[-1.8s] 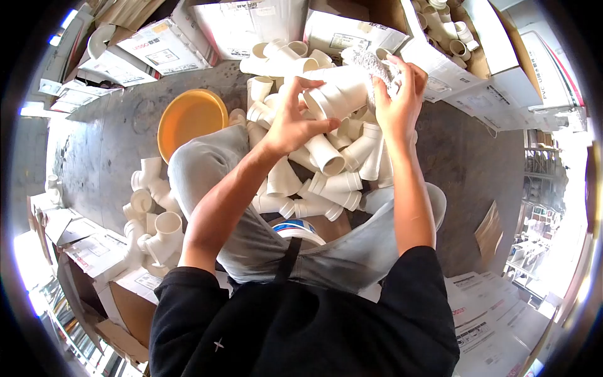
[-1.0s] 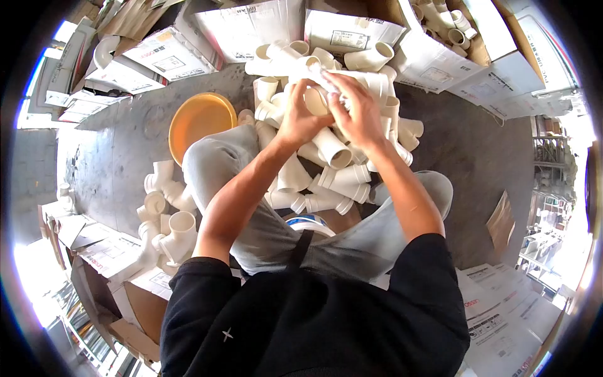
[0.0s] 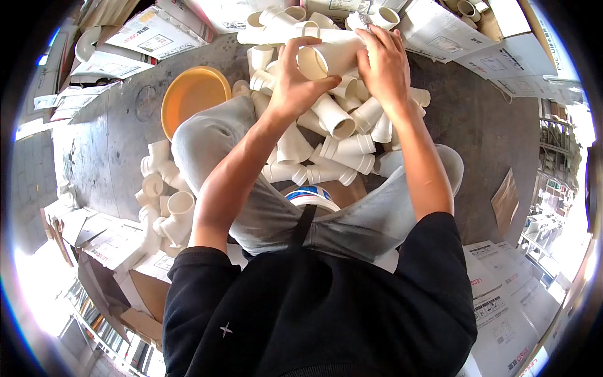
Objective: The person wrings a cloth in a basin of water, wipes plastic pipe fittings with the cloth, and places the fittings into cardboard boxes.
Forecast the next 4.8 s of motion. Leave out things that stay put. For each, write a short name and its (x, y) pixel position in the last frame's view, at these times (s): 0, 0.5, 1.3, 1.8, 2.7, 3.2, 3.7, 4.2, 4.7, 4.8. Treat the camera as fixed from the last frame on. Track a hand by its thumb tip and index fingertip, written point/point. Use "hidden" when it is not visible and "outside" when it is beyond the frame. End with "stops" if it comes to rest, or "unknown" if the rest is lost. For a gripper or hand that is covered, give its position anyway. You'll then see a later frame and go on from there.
white Y-shaped pipe fitting: (339, 54) (348, 51) (341, 56) (331, 40) (327, 33) (336, 30) (334, 21) (340, 25) (322, 19) (320, 22)
grey-white cloth: (358, 23) (313, 33) (349, 28) (337, 13) (361, 56) (356, 42) (380, 54) (372, 21) (384, 59) (394, 60)
left hand: (334, 79)/(315, 42) (335, 80)/(313, 49) (322, 83)/(317, 44) (310, 53)/(290, 32) (301, 40)/(310, 48) (312, 45)/(328, 49) (299, 40)/(325, 42) (301, 41)/(328, 39) (290, 33)/(320, 37) (286, 34)/(319, 37)
right hand: (363, 47)/(360, 29) (334, 65)/(320, 42) (370, 46)/(361, 29) (352, 50)/(341, 26) (368, 39)/(364, 25) (360, 51)/(348, 33) (402, 45)/(395, 39) (384, 43)/(374, 25) (409, 51)/(396, 52) (416, 46)/(405, 35)

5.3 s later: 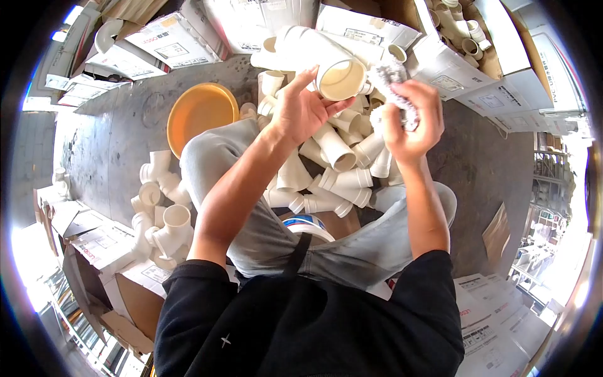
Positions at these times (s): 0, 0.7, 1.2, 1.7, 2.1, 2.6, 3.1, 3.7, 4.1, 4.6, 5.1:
white Y-shaped pipe fitting: (328, 57) (323, 50) (327, 54) (341, 47) (307, 55) (322, 62) (382, 64) (337, 58) (331, 54) (335, 47) (317, 49)
grey-white cloth: (394, 92) (332, 121) (358, 118) (357, 107) (342, 93) (347, 127) (401, 99) (347, 96) (336, 110) (364, 122) (401, 100)
left hand: (312, 65)/(332, 65) (309, 66)/(319, 62) (329, 78)/(330, 62) (312, 59)/(333, 69) (305, 55)/(339, 57) (336, 75)/(352, 76) (313, 71)/(317, 71) (314, 60)/(338, 71) (315, 67)/(340, 76) (315, 60)/(339, 60) (270, 58)/(312, 52)
right hand: (392, 98)/(397, 84) (330, 118)/(328, 82) (366, 85)/(347, 75) (353, 104)/(357, 91) (351, 106)/(345, 90) (352, 88)/(345, 77) (397, 94)/(398, 82) (354, 113)/(347, 90) (344, 125)/(339, 92) (372, 107)/(348, 91) (412, 83)/(402, 68)

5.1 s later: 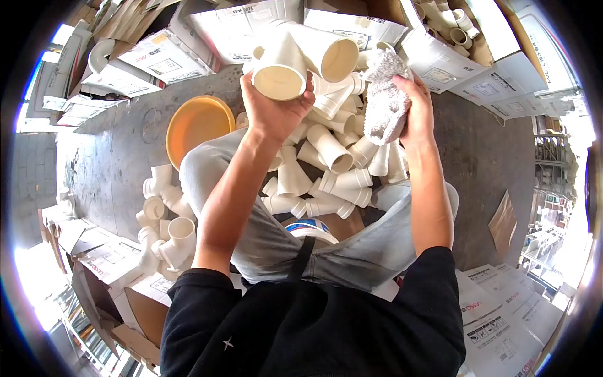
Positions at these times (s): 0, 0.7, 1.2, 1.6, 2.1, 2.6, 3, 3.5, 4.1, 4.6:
white Y-shaped pipe fitting: (300, 55) (301, 60) (297, 58) (307, 60) (354, 59) (319, 82) (318, 68) (319, 68) (306, 60) (319, 60)
grey-white cloth: (386, 96) (344, 120) (362, 90) (344, 134) (383, 106) (336, 99) (328, 143) (320, 130) (355, 98) (318, 102)
left hand: (256, 68)/(296, 58) (253, 71)/(287, 62) (253, 67)/(291, 60) (263, 72)/(297, 64) (307, 84)/(309, 75) (297, 72)/(320, 83) (296, 74)/(318, 72) (297, 75)/(313, 73) (274, 67)/(298, 66) (289, 71)/(324, 68)
right hand: (396, 78)/(385, 64) (335, 119)/(330, 91) (367, 95)/(365, 84) (334, 113)/(335, 93) (375, 86)/(379, 80) (334, 119)/(331, 113) (320, 124)/(314, 97) (325, 132)/(321, 109) (369, 88)/(371, 71) (334, 120)/(326, 90)

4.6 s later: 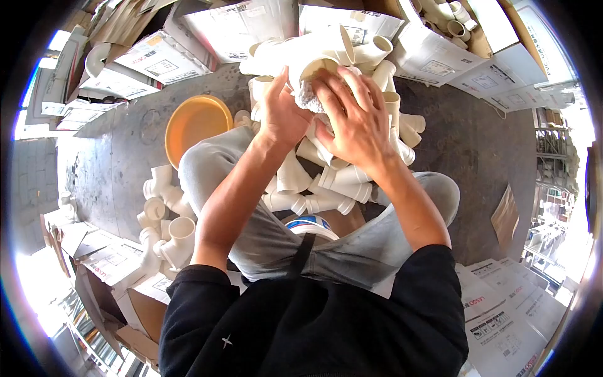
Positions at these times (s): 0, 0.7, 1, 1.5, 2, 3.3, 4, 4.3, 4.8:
white Y-shaped pipe fitting: (311, 55) (316, 60) (318, 58) (338, 47) (317, 76) (320, 46) (339, 70) (326, 67) (294, 57)
grey-white cloth: (311, 96) (327, 101) (327, 115) (362, 96) (357, 94) (360, 111) (337, 118) (325, 122) (379, 90)
left hand: (281, 66)/(317, 62) (288, 69)/(316, 65) (291, 72)/(321, 67) (298, 79)/(297, 82) (274, 61)/(305, 76) (292, 78)/(297, 54) (298, 61)/(336, 67) (299, 66)/(319, 64) (304, 63)/(296, 54)
right hand: (328, 114)/(318, 84) (336, 111)/(334, 100) (326, 103)/(321, 96) (354, 99)/(357, 83) (348, 119)/(348, 119) (369, 84)/(356, 84) (351, 113)/(348, 111) (329, 127)/(327, 109) (376, 89)/(377, 77)

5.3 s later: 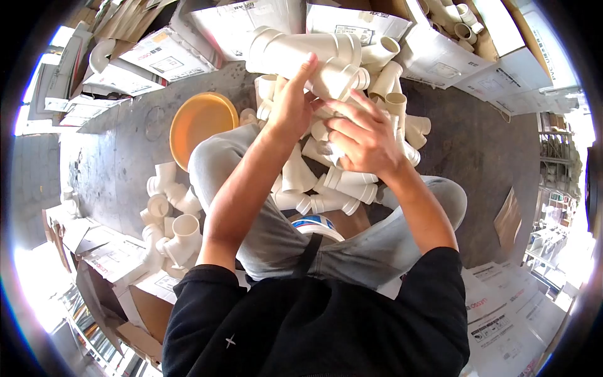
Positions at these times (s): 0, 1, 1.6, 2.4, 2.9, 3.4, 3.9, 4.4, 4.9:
white Y-shaped pipe fitting: (309, 58) (358, 67) (360, 90) (356, 93) (345, 77) (345, 81) (331, 77) (326, 70) (324, 57)
grey-white cloth: (332, 147) (358, 95) (428, 58) (420, 58) (417, 103) (410, 110) (411, 101) (343, 133) (411, 121)
left hand: (312, 58)/(312, 57) (356, 133)/(341, 102) (354, 131)/(335, 80) (347, 123)/(344, 74) (344, 109)/(318, 67) (343, 100)/(313, 66) (327, 90)/(297, 65) (316, 82)/(298, 59) (299, 77)/(306, 56)
right hand: (340, 139)/(339, 137) (352, 114)/(336, 104) (441, 64)/(441, 56) (420, 68)/(408, 55) (448, 77)/(430, 70) (430, 80)/(419, 68) (423, 106)/(418, 82) (344, 135)/(339, 131) (434, 87)/(419, 83)

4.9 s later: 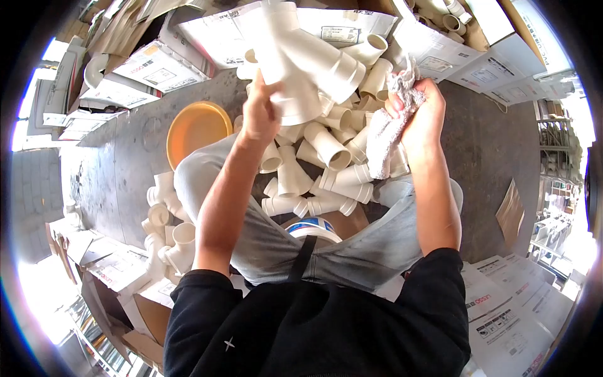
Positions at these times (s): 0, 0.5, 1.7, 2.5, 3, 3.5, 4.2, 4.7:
white Y-shaped pipe fitting: (301, 60) (302, 72) (287, 67) (333, 31) outside outside outside outside
grey-white cloth: (394, 117) (390, 116) (325, 109) (361, 118) (378, 73) outside (387, 18) (371, 45)
left hand: (277, 82)/(285, 61) (259, 79)/(296, 65) (259, 86)/(289, 68) (309, 63)/(314, 63) outside outside/(337, 1) outside/(352, 3) (360, 1)/(357, 1)
right hand: (416, 80)/(399, 77) (409, 79)/(390, 81) (331, 116)/(333, 108) (369, 68)/(359, 71) (388, 41)/(378, 41) outside (361, 1)/(366, 7) (370, 17)/(370, 12)

